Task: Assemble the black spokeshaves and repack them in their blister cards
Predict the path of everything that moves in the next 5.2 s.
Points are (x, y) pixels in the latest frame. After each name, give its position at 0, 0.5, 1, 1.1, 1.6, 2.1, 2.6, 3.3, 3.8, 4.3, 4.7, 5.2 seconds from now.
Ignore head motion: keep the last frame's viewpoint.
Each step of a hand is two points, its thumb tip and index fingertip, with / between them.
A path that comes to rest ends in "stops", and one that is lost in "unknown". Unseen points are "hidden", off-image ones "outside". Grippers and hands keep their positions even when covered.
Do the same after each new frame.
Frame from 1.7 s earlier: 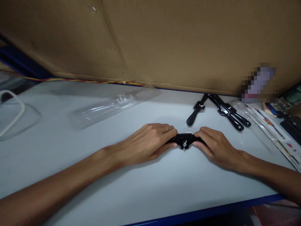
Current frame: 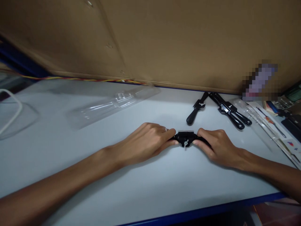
black spokeshave: (186, 139) (185, 139) (187, 140) (187, 140) (186, 139) (187, 139) (186, 139) (186, 139) (187, 130) (187, 131) (187, 131) (185, 136)
left hand: (179, 142)/(166, 143) (178, 141)/(170, 141) (179, 142)/(171, 141) (178, 141)/(171, 141) (178, 141)/(170, 140) (178, 142)/(171, 140) (178, 141)/(170, 141) (178, 142)/(171, 140) (172, 128)/(170, 129) (172, 130)/(171, 130) (169, 119)/(168, 116) (144, 101)/(143, 90)
right hand: (193, 140)/(197, 143) (194, 142)/(194, 141) (193, 144)/(194, 141) (193, 144)/(194, 142) (193, 144)/(194, 142) (193, 144)/(195, 142) (193, 143)/(194, 142) (193, 144)/(195, 142) (198, 130)/(197, 131) (198, 132)/(196, 132) (198, 132)/(195, 131) (199, 131)/(196, 129)

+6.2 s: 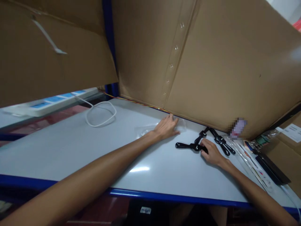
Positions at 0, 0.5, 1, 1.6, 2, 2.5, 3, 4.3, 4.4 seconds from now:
black spokeshave: (195, 147) (200, 148) (201, 148) (206, 145) (206, 145) (206, 145) (202, 147) (210, 138) (214, 134)
clear plastic blister shell: (161, 128) (159, 124) (168, 118) (202, 147) (196, 137) (196, 130) (184, 128) (181, 131) (182, 133)
left hand: (180, 132)/(176, 122) (173, 130)/(172, 121) (173, 119)/(175, 115) (198, 146)/(198, 149) (192, 141)/(197, 141) (196, 130)/(195, 129) (187, 125)/(187, 128) (177, 116)/(185, 122) (177, 117)/(184, 123)
right hand: (203, 151)/(201, 149) (206, 152)/(204, 150) (204, 150)/(203, 150) (208, 146)/(201, 155) (200, 155)/(202, 158) (198, 154)/(200, 160) (203, 148)/(203, 154) (209, 144)/(211, 150) (212, 140)/(213, 147)

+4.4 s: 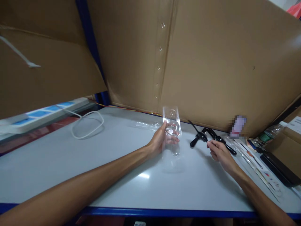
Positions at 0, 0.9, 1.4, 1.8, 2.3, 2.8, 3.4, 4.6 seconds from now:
black spokeshave: (201, 136) (193, 144) (211, 139) (193, 164) (188, 160) (187, 153) (189, 154) (187, 152)
clear plastic blister shell: (172, 137) (186, 154) (180, 158) (185, 167) (184, 165) (183, 158) stops
left hand: (167, 120)/(176, 125) (183, 136)/(189, 136) (182, 132)/(190, 138) (193, 144)/(198, 151) (193, 161)/(195, 152) (191, 154)/(188, 144) (193, 154)/(191, 148) (192, 152)/(189, 146)
right hand: (206, 141)/(209, 150) (193, 156)/(196, 154) (227, 131)/(226, 138) (203, 145)/(205, 149) (206, 142)/(207, 136) (226, 132)/(225, 134) (218, 135)/(218, 139) (221, 134)/(220, 137)

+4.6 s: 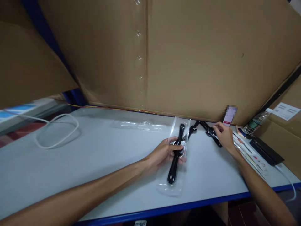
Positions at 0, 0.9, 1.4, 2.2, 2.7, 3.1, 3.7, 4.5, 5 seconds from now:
black spokeshave: (178, 149) (178, 147) (178, 147) (173, 126) (176, 128) (176, 137) (188, 216) outside (124, 224)
clear plastic blister shell: (176, 154) (175, 152) (175, 152) (172, 128) (175, 129) (174, 140) (179, 225) outside outside
white printed backing card: (247, 152) (247, 152) (252, 142) (292, 160) hidden hidden hidden hidden hidden
left hand: (185, 147)/(182, 141) (184, 142)/(181, 142) (183, 138)/(180, 143) (169, 118)/(176, 114) (167, 122)/(176, 116) (176, 134)/(179, 128) (205, 222)/(188, 199) outside (105, 215)/(129, 197)
right hand: (214, 126)/(213, 128) (235, 141)/(238, 137) (236, 142)/(240, 136) (221, 126)/(217, 128) (215, 191)/(208, 185) (239, 198)/(232, 190) outside/(227, 222) (252, 225)/(240, 208) outside

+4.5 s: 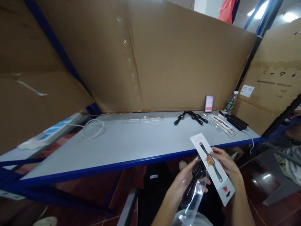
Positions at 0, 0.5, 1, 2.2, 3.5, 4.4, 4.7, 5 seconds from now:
black spokeshave: (197, 174) (141, 158) (135, 161) (127, 156) hidden hidden hidden hidden
clear plastic blister shell: (195, 182) (146, 159) (136, 161) (126, 153) hidden hidden hidden hidden
white printed backing card: (213, 165) (203, 179) (196, 178) (167, 181) (170, 162) (174, 151) (160, 157) (130, 145)
left hand: (197, 158)/(205, 161) (132, 153)/(141, 147) (120, 159)/(132, 153) (112, 159)/(127, 150) (152, 160)/(169, 148) (157, 146)/(151, 137) (127, 148)/(134, 144) (120, 151)/(122, 144)
right hand: (210, 153)/(208, 151) (201, 167)/(204, 172) (191, 168)/(196, 174) (185, 189)/(185, 195) (197, 156)/(194, 156) (187, 157)/(188, 165) (171, 161)/(176, 169) (139, 152)/(139, 159)

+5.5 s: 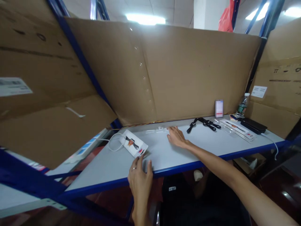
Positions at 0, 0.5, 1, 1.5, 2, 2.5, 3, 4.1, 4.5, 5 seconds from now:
clear plastic blister shell: (160, 130) (169, 136) (187, 146) (188, 147) (193, 147) (192, 149) (184, 149) (177, 142) stops
left hand: (149, 160)/(145, 154) (147, 162)/(141, 154) (157, 160)/(157, 154) (178, 150)/(176, 142) (177, 151)/(173, 143) (167, 151)/(168, 141) (171, 159)/(170, 156) (183, 147)/(180, 139) (179, 147)/(178, 139) (178, 146)/(177, 138)
right hand: (168, 136)/(166, 132) (173, 142)/(172, 142) (198, 150)/(194, 150) (205, 149)/(198, 143) (217, 156)/(214, 148) (216, 155)/(213, 151) stops

